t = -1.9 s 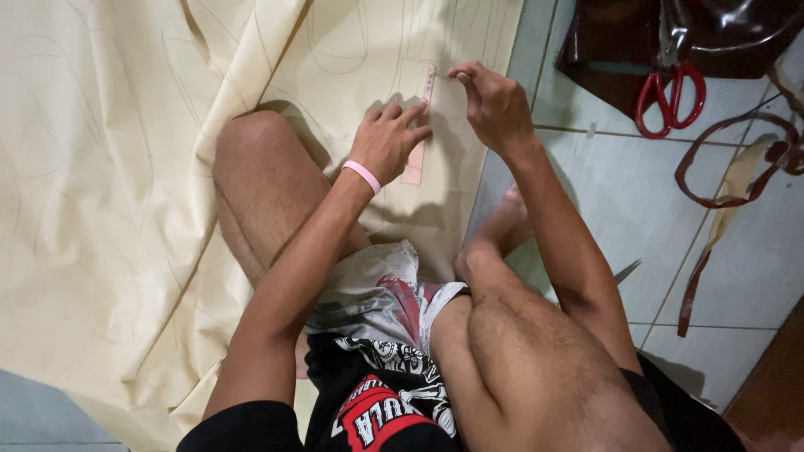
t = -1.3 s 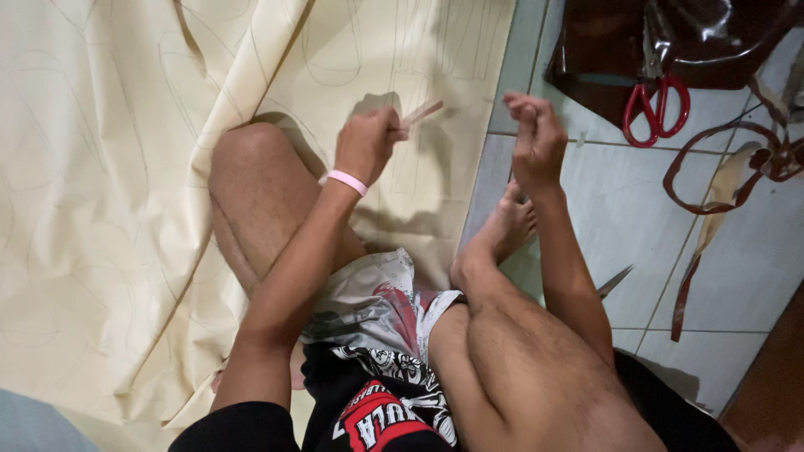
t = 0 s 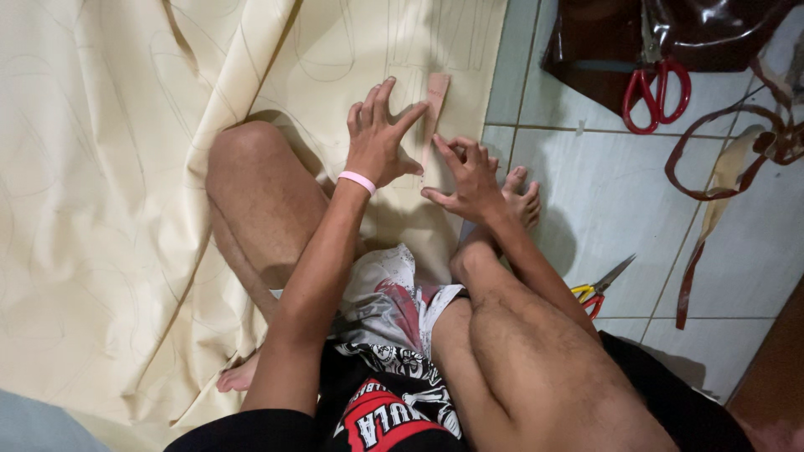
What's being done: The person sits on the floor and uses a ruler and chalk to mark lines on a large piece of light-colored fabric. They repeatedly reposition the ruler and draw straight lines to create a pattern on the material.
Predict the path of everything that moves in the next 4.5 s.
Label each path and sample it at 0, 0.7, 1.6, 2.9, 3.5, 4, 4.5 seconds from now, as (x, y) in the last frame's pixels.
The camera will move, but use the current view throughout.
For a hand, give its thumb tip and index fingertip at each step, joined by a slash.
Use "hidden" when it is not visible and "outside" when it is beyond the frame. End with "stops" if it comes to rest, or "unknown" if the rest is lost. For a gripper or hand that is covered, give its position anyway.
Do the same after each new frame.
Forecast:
thin marking pen: hidden hidden hidden hidden (466, 73) (430, 190) (436, 179)
left hand: (418, 177)/(425, 107) (417, 180)/(424, 105) (416, 184)/(426, 103) (424, 174)/(458, 116) (418, 150)/(435, 108) (418, 177)/(430, 102) (417, 184)/(427, 102)
right hand: (425, 197)/(438, 138) (424, 194)/(435, 135) (426, 193)/(437, 134) (451, 101)/(446, 97) (482, 69)/(478, 71) (446, 205)/(436, 200) (453, 185)/(445, 179)

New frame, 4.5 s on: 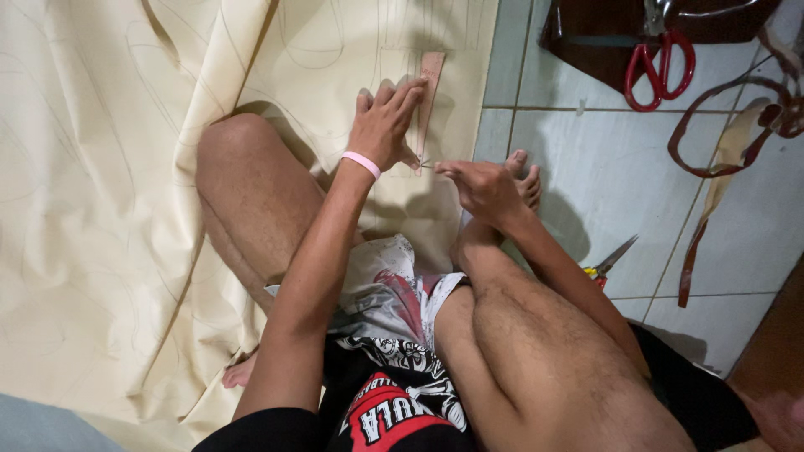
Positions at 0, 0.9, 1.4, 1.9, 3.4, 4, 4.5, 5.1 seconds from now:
pink tapered template ruler: (426, 110) (410, 101) (436, 105) (434, 123) (438, 112) (439, 111) (442, 117) (450, 112)
thin marking pen: (433, 167) (472, 146) hidden hidden hidden hidden hidden hidden
left hand: (414, 172)/(421, 86) (385, 95)/(400, 83) (430, 123)/(424, 109) (416, 166)/(436, 97) (417, 161)/(438, 92) (420, 168)/(438, 90) (454, 136)/(449, 102) (460, 145)/(437, 146)
right hand: (451, 173)/(443, 167) (497, 152)/(487, 147) (507, 150)/(502, 152) (432, 193)/(449, 131) (436, 177)/(445, 126) (437, 176)/(449, 126) (459, 127)/(451, 119) (444, 172)/(433, 167)

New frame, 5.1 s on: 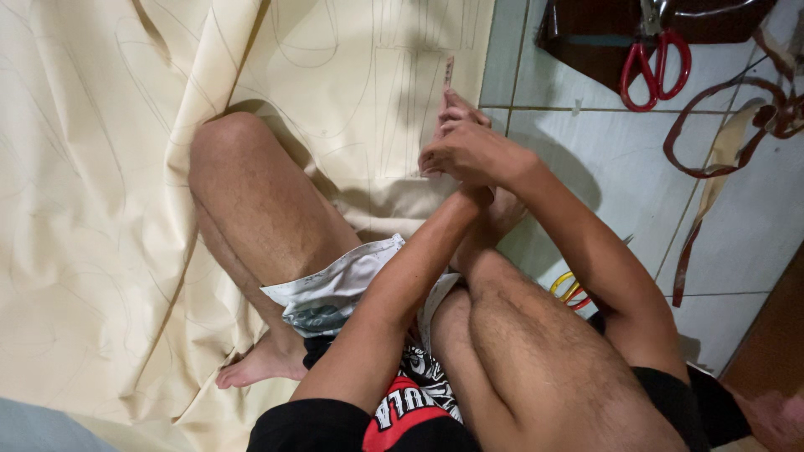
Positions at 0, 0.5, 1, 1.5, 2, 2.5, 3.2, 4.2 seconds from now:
pink tapered template ruler: (443, 110) (439, 110) (439, 114) (439, 115) (436, 107) (434, 109) (419, 81) (454, 110)
thin marking pen: hidden (459, 52) (460, 63) (460, 74) (461, 85) (466, 71) hidden hidden
left hand: (454, 143)/(432, 145) (467, 114)/(462, 91) (418, 159)/(439, 88) (419, 169)/(436, 85) (417, 156)/(438, 98) (420, 148)/(440, 102) (422, 102)/(412, 94) (440, 162)/(447, 96)
right hand: (438, 170)/(427, 165) (472, 49)/(466, 46) (471, 99)/(465, 93) (454, 187)/(444, 179) (479, 94)/(471, 87) (470, 71)/(464, 68) (532, 87)/(523, 83) (450, 179)/(458, 122)

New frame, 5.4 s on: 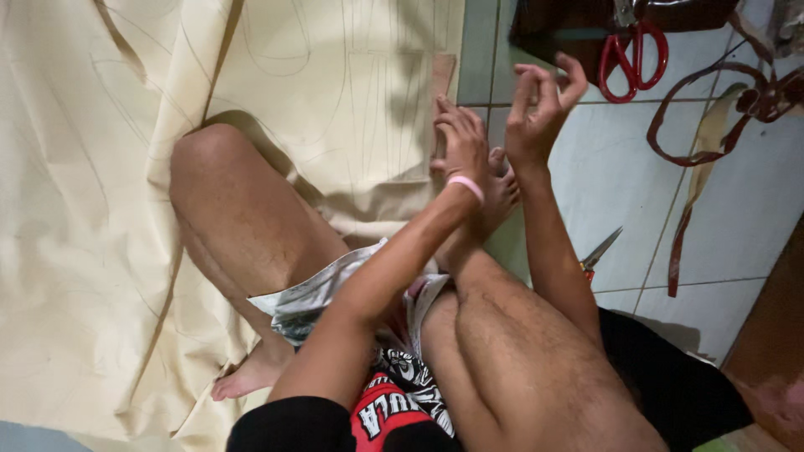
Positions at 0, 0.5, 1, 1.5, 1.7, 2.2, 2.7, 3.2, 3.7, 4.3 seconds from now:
pink tapered template ruler: (440, 108) (442, 107) (446, 110) (446, 101) (444, 107) (445, 107) (443, 108) (447, 107) (439, 105) (373, 115)
thin marking pen: hidden hidden (457, 57) (477, 59) (469, 95) (452, 172) (452, 173) (456, 163) (476, 159) hidden
left hand: (467, 152)/(456, 104) (507, 186)/(491, 134) (455, 161)/(467, 109) (434, 146)/(444, 97) (434, 170)/(440, 95) (436, 169)/(442, 93) (435, 169)/(441, 93) (436, 172)/(441, 98) (436, 156)/(441, 127) (386, 115)/(373, 111)
right hand: (493, 90)/(503, 71) (440, 175)/(430, 165) (469, 54)/(462, 54) (497, 54)/(489, 54) (478, 124)/(465, 114) (470, 183)/(462, 179) (472, 182)/(464, 176) (472, 168)/(465, 164) (494, 172)/(487, 166) (473, 149)/(479, 139)

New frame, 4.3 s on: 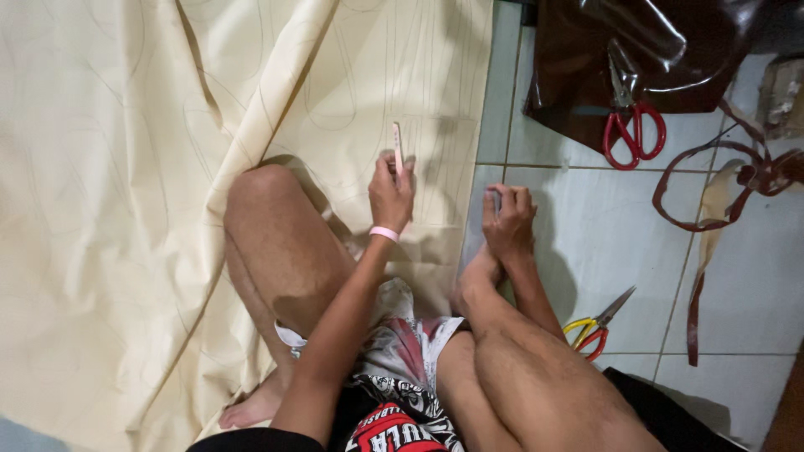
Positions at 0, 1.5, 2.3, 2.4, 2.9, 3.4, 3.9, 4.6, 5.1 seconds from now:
pink tapered template ruler: (400, 161) (385, 148) (405, 111) (407, 116) (401, 114) (403, 130) (394, 242) (350, 177) (409, 194)
thin marking pen: hidden hidden hidden hidden hidden hidden hidden (528, 275) (448, 263)
left hand: (410, 161)/(400, 157) (414, 167)/(381, 135) (421, 131)/(397, 103) (421, 135)/(399, 104) (419, 138)/(398, 105) (408, 150)/(410, 130) (411, 246)/(426, 229) (338, 172)/(329, 166) (435, 241)/(428, 232)
right hand: (485, 197)/(491, 188) (448, 211)/(440, 192) (487, 117)/(503, 75) (498, 91)/(524, 42) (519, 45)/outside (474, 165)/(472, 155) (496, 199)/(494, 188) (516, 255)/(519, 245) (448, 276)/(447, 264)

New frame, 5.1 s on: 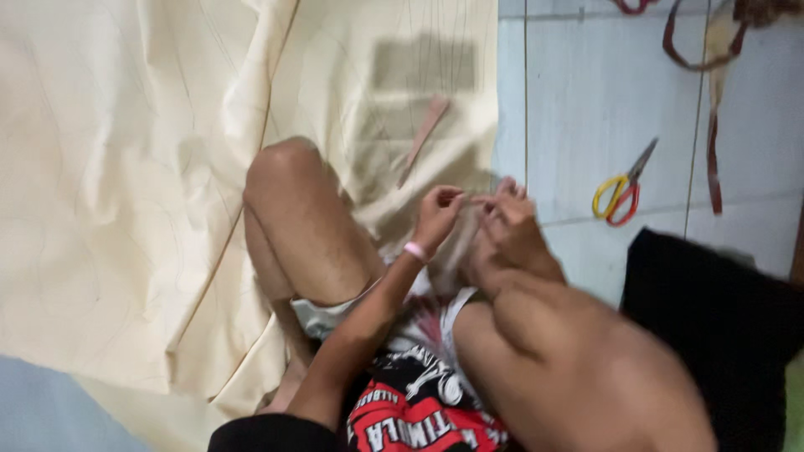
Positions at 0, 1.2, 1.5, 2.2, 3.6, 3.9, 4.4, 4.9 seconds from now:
pink tapered template ruler: (423, 138) (429, 168) (432, 165) (431, 156) (420, 148) (418, 151) (411, 151) (413, 146)
left hand: (457, 182)/(448, 176) (424, 183)/(409, 142) (410, 180)/(407, 110) (416, 210)/(414, 131) (415, 214)/(410, 128) (413, 212)/(407, 133) (422, 188)/(423, 147) (438, 166)/(420, 142)
right hand: (478, 211)/(476, 197) (441, 201)/(446, 155) (435, 208)/(439, 154) (430, 218)/(436, 162) (419, 214)/(424, 155) (419, 213)/(423, 158) (435, 159)/(422, 146) (421, 198)/(412, 190)

